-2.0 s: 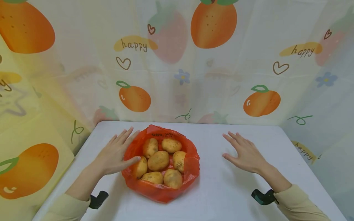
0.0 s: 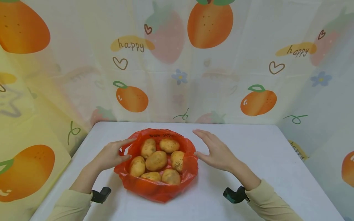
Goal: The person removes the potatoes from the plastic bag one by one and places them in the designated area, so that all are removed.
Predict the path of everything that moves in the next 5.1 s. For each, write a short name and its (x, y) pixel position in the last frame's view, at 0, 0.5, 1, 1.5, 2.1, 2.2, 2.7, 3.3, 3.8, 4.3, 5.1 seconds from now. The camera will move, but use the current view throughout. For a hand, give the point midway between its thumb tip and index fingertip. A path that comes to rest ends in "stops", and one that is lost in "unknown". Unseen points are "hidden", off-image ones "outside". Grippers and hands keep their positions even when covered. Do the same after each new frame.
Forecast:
right hand: (190, 142) (179, 146) (164, 153) (163, 158) (171, 158) (172, 158) (175, 157) stops

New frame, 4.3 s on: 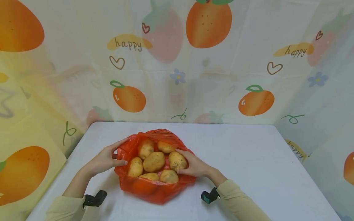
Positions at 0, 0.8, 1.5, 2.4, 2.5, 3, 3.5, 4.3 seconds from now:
speckled yellow potato: (178, 161) (178, 160) (178, 158) (181, 152) (182, 151) (188, 143) (194, 139) (203, 136)
right hand: (173, 159) (173, 158) (174, 157) (178, 151) (179, 150) (185, 143) (191, 139) (199, 135)

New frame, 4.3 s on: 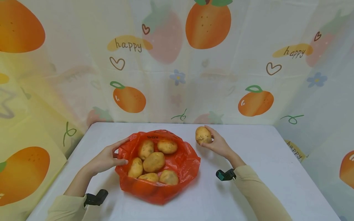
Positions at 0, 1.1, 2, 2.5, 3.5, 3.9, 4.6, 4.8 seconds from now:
speckled yellow potato: (203, 136) (207, 139) stops
right hand: (199, 135) (203, 137) (204, 137) (206, 137) (208, 136) (211, 135) (208, 133) (206, 133)

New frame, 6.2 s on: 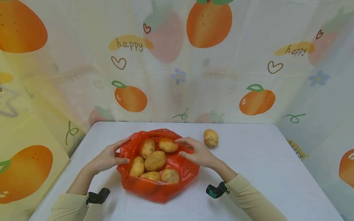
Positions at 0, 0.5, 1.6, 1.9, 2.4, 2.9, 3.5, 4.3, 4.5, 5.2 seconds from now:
oblong yellow potato: (170, 177) (170, 177) (170, 177) (170, 177) (170, 177) (170, 178) (171, 175) (173, 170) (174, 169) (178, 166)
right hand: (175, 147) (167, 156) (164, 168) (164, 169) (163, 173) (163, 176) (163, 172) (165, 166) (167, 164) (171, 161)

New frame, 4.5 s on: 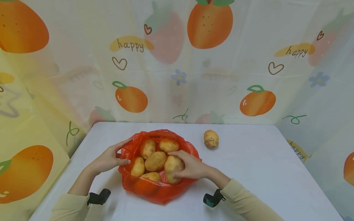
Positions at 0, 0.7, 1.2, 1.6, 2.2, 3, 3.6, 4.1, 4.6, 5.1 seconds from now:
oblong yellow potato: (174, 169) (178, 166) (186, 162) (195, 157) (202, 153) (212, 147) (216, 147) (222, 146) (225, 145) (229, 143)
right hand: (167, 164) (171, 161) (180, 157) (190, 151) (198, 147) (208, 142) (213, 141) (218, 140) (222, 139) (226, 138)

